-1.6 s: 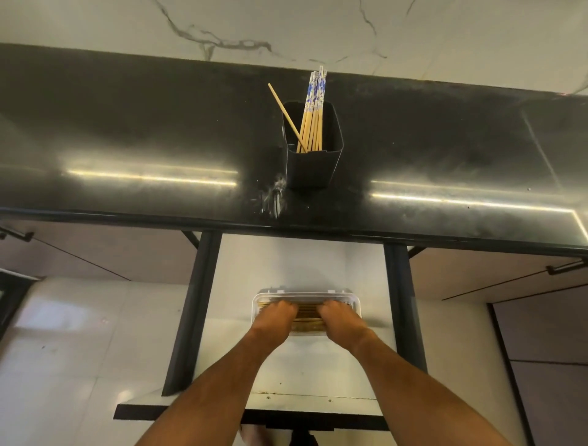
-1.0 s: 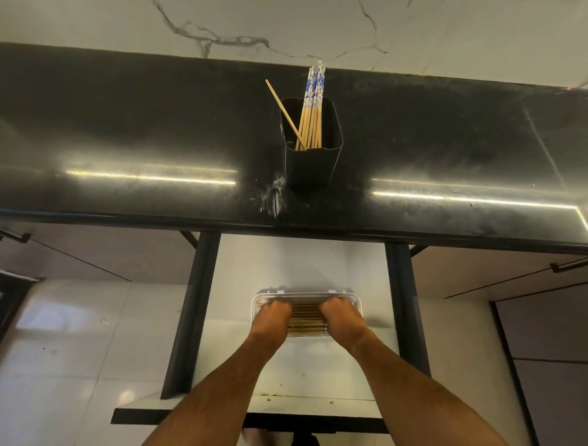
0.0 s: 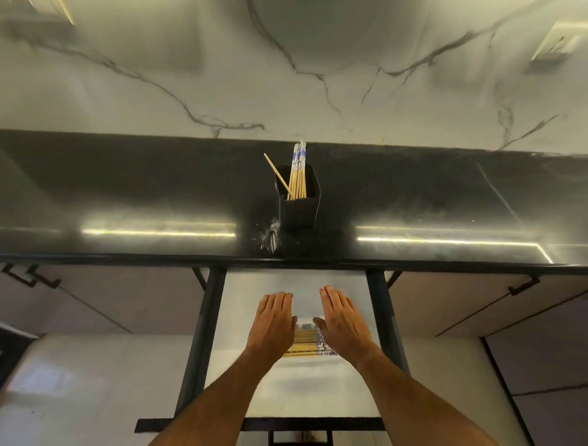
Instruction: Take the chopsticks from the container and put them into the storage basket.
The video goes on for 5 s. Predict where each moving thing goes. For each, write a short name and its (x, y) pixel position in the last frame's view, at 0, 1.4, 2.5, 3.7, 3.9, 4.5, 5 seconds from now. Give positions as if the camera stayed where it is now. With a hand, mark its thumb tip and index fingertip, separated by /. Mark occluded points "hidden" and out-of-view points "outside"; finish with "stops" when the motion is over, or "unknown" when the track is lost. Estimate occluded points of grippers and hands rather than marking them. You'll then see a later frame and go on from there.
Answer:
bunch of wooden chopsticks with blue-white tops: (296, 179) (296, 179) (297, 179) (307, 143) (308, 151) (287, 186) (286, 158)
left hand: (299, 314)/(291, 291) (274, 162)/(269, 164) (290, 158)/(292, 154) (315, 141)/(319, 147) (317, 151)/(320, 158) (292, 176)/(300, 183) (286, 149)/(298, 148)
right hand: (314, 321)/(325, 292) (301, 168)/(306, 156) (298, 166)/(297, 160) (324, 102)/(324, 103) (328, 108)/(326, 111) (332, 92)/(332, 89) (302, 171)/(299, 169)

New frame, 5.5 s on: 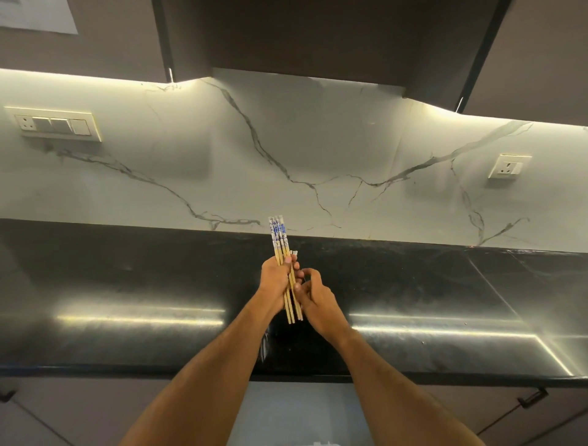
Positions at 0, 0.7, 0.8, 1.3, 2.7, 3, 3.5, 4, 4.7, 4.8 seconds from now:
bunch of wooden chopsticks with blue-white tops: (286, 269) (273, 299) (277, 304) (271, 339) outside outside outside outside hidden hidden
left hand: (287, 259)/(297, 260) (277, 308)/(282, 296) (273, 315)/(278, 302) (270, 352)/(275, 335) outside outside outside outside (282, 363)/(275, 341) (283, 337)/(276, 319)
right hand: (297, 285)/(299, 273) (300, 304)/(297, 298) (300, 307)/(298, 303) (325, 307)/(307, 322) outside outside outside outside (307, 372)/(318, 345) (306, 349)/(317, 323)

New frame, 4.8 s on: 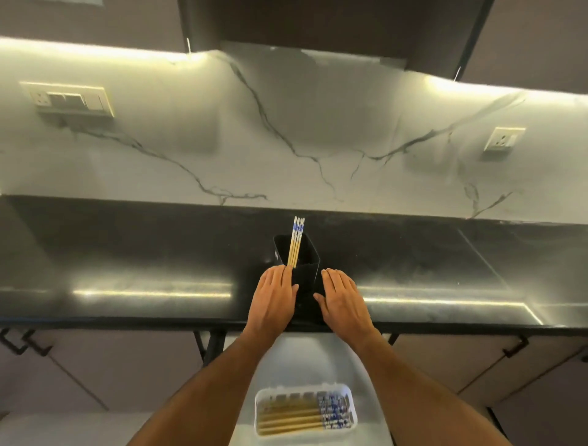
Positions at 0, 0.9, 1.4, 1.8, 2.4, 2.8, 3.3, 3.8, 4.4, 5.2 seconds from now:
bunch of wooden chopsticks with blue-white tops: (295, 246) (295, 246) (296, 243) (302, 213) (287, 231) (284, 273) (303, 353) (306, 404) (304, 414) hidden
left hand: (297, 285)/(290, 271) (294, 230)/(293, 228) (295, 226)/(295, 229) (304, 212)/(306, 214) (297, 228)/(297, 233) (289, 280)/(296, 273) (290, 365)/(292, 360) (282, 404)/(285, 404) (279, 408)/(284, 397) (261, 390)/(265, 394)
right hand: (317, 295)/(326, 274) (300, 224)/(307, 211) (296, 222)/(297, 214) (311, 192)/(312, 183) (319, 204)/(321, 185) (314, 275)/(311, 279) (328, 357)/(325, 360) (325, 403)/(322, 402) (325, 405)/(319, 399) (350, 387)/(345, 393)

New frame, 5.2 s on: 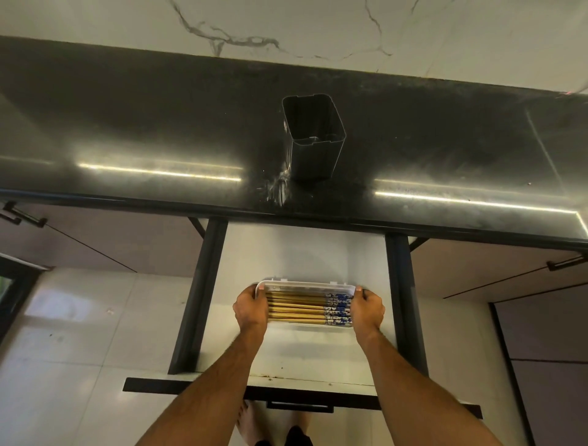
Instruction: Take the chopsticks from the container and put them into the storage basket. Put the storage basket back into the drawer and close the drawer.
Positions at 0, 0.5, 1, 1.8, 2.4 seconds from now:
left hand: (261, 283)/(266, 286) (261, 287)/(263, 286) (269, 298)/(257, 280) (288, 421)/(275, 384) outside/(279, 426)
right hand: (359, 287)/(354, 291) (356, 290)/(351, 295) (341, 291)/(354, 283) (333, 411)/(348, 375) outside/(319, 431)

